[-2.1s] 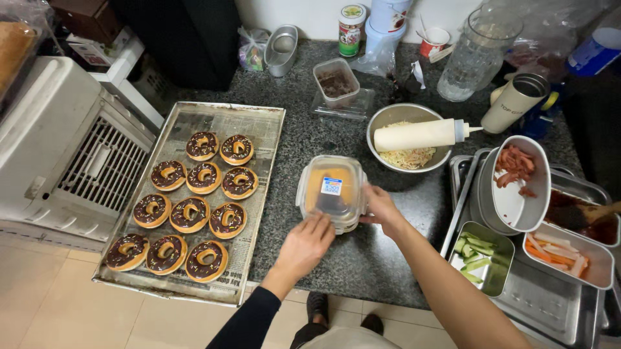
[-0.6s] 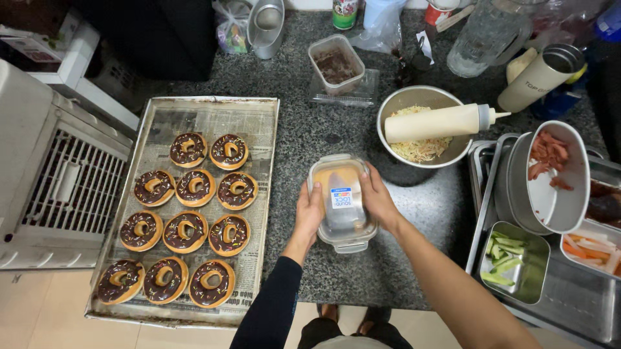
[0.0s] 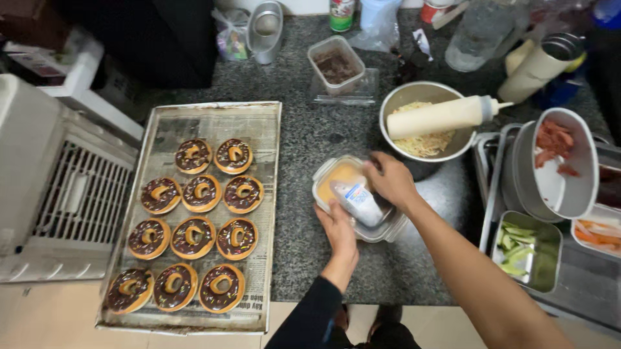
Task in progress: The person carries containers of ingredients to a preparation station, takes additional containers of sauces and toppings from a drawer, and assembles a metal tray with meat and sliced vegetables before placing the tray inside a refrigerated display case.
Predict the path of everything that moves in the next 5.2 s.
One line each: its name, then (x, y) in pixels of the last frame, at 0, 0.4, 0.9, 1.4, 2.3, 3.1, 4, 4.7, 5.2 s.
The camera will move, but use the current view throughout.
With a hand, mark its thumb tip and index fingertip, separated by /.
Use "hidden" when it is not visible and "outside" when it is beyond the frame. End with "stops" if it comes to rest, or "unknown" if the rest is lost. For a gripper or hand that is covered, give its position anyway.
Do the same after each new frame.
clear lidded food container with blue label: (357, 199) (355, 198) (357, 196) (361, 200) outside outside outside outside outside
left hand: (333, 203)/(318, 200) (336, 157)/(327, 147) (332, 163)/(334, 163) (323, 189)/(327, 188) outside outside outside outside outside
right hand: (368, 165)/(375, 154) (401, 192)/(408, 189) (404, 179)/(395, 176) (398, 200)/(391, 208) outside outside outside outside outside

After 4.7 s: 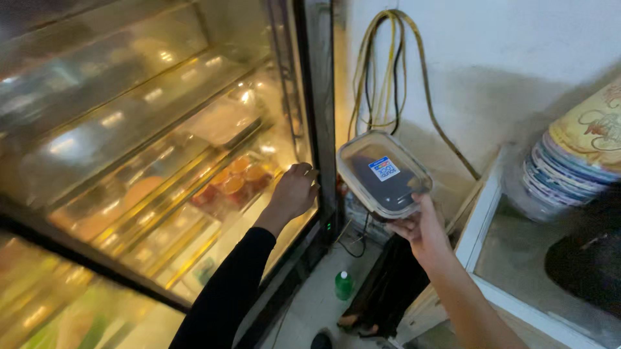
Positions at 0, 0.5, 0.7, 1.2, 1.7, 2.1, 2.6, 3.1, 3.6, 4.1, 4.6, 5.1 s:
clear lidded food container with blue label: (383, 174) (382, 169) (380, 175) (348, 189) (292, 225) (256, 236) (233, 238) (220, 239) (217, 235) (212, 228) hidden hidden
sliding glass display case door: (165, 136) (212, 117) (213, 127) (156, 167) (96, 251) (128, 318) (128, 318) (128, 318) (128, 318) outside (103, 141) (180, 110)
left hand: (317, 188)/(316, 175) (324, 142)/(324, 135) (323, 144)/(321, 137) (280, 187)/(274, 181) (262, 237)/(254, 231) (253, 252)/(248, 250) (238, 239)/(232, 239) (237, 236)/(234, 234) (226, 210)/(225, 204) (154, 218)/(148, 211) (224, 165)/(208, 142) (279, 128)/(277, 95)
right hand: (419, 196)/(409, 196) (406, 187)/(397, 188) (405, 193)/(397, 194) (374, 203)/(375, 203) (313, 234)/(318, 232) (272, 242)/(280, 240) (239, 245)/(248, 242) (235, 242)/(236, 249) (253, 195)/(252, 198) (248, 178)/(242, 185) (280, 156)/(275, 159) (321, 153)/(315, 154)

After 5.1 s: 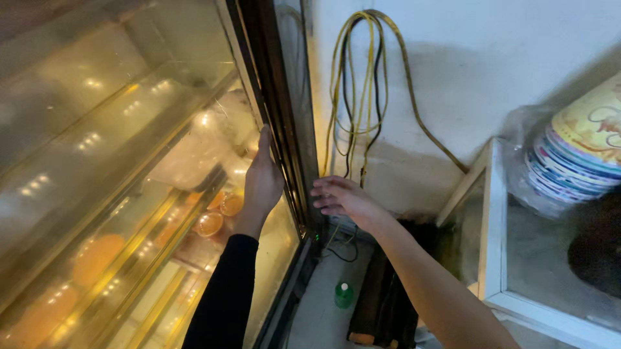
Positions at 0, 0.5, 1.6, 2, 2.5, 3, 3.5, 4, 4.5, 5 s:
sliding glass display case door: (131, 155) (183, 147) hidden hidden hidden hidden hidden hidden hidden hidden
left hand: (270, 163)/(263, 125) (283, 137)/(275, 97) unknown
right hand: (325, 184)/(317, 185) (362, 193)/(352, 192) unknown

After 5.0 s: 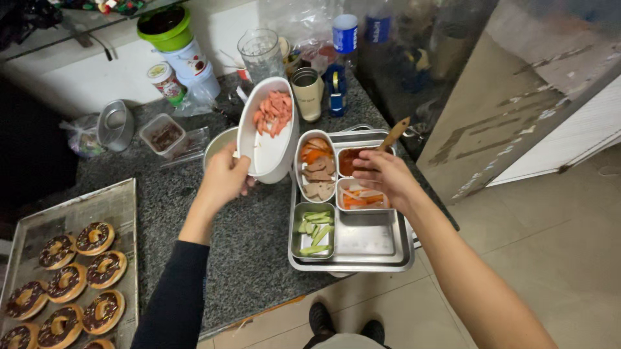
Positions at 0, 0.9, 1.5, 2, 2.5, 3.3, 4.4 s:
steel serving tray: (349, 208) (349, 208) (352, 205) (354, 206) (356, 207) (345, 239) (340, 232)
oval tin of sausage strips: (268, 129) (314, 155) (315, 157) (315, 157) (319, 157) (286, 191) (274, 192)
oval tin of sliced meat: (316, 167) (316, 167) (316, 167) (316, 167) (319, 199) (300, 241) (291, 239)
steel container of cucumber slices: (313, 231) (313, 231) (313, 231) (313, 231) (318, 236) (304, 291) (306, 285)
container of carrot and radish sticks: (364, 197) (364, 197) (364, 197) (364, 197) (377, 198) (365, 225) (353, 217)
container of red sauce: (361, 161) (361, 161) (361, 161) (361, 161) (375, 163) (354, 184) (337, 172)
wooden basting brush: (391, 137) (391, 137) (391, 137) (391, 137) (394, 146) (374, 159) (353, 147)
left hand: (245, 158)/(248, 148) (302, 177)/(297, 172) (284, 191)/(282, 191) (300, 197)/(299, 207) (302, 200)/(299, 208) (281, 256)/(278, 254) (276, 256)/(273, 246)
right hand: (371, 155)/(361, 155) (415, 171)/(407, 171) (416, 185)/(407, 195) (415, 190)/(398, 196) (426, 188)/(403, 197) (414, 203)/(398, 215) (371, 174)/(371, 178)

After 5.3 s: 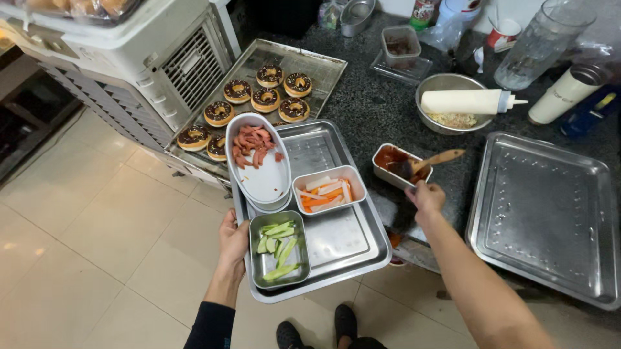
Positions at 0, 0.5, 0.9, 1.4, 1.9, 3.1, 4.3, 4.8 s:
steel serving tray: (308, 207) (296, 194) outside hidden hidden hidden hidden hidden
oval tin of sausage strips: (258, 159) (237, 149) outside hidden hidden hidden hidden hidden
oval tin of sliced meat: (269, 206) (257, 197) outside outside hidden hidden hidden hidden
steel container of cucumber slices: (278, 249) (271, 240) outside outside hidden hidden outside outside
container of carrot and radish sticks: (329, 191) (315, 172) outside outside hidden hidden outside hidden
container of red sauce: (401, 167) (412, 161) (412, 161) hidden hidden hidden hidden hidden
left hand: (251, 222)/(249, 217) (238, 215)/(236, 209) outside unknown
right hand: (419, 181)/(418, 185) (398, 159)/(390, 171) (80, 291)/(91, 293) outside unknown

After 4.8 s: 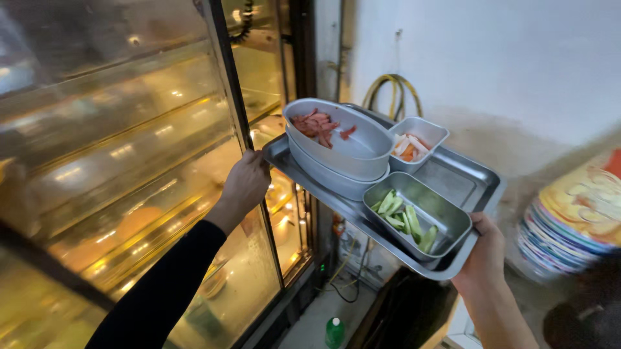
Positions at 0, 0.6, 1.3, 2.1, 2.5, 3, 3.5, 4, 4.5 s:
sliding glass display case door: (121, 155) outside outside (34, 125) (140, 120) (194, 116) (236, 116) hidden hidden
steel serving tray: (388, 189) (276, 169) (211, 130) (185, 105) (185, 105) (185, 105) hidden hidden hidden
oval tin of sausage strips: (339, 134) (218, 123) (162, 108) (154, 94) (154, 94) (154, 94) hidden hidden hidden
oval tin of sliced meat: (332, 176) (224, 165) (168, 130) (157, 112) (157, 112) (157, 112) hidden hidden hidden
steel container of cucumber slices: (416, 215) (283, 189) (195, 148) (184, 124) (184, 124) (184, 124) hidden hidden hidden
container of carrot and radish sticks: (415, 143) (296, 132) (222, 112) (205, 95) (205, 95) (205, 95) hidden hidden hidden
left hand: (262, 178)/(259, 173) (174, 222)/(150, 193) (150, 216)/(112, 183) (205, 173)/(192, 138) (256, 141)/(255, 107) (290, 116)/(292, 82) (318, 121)/(315, 101) outside unknown
right hand: (470, 217)/(456, 208) (336, 186)/(324, 176) (237, 148)/(243, 145) (255, 129)/(252, 141) (309, 165)/(304, 167) (335, 176)/(330, 178) (372, 189)/(365, 187) outside unknown

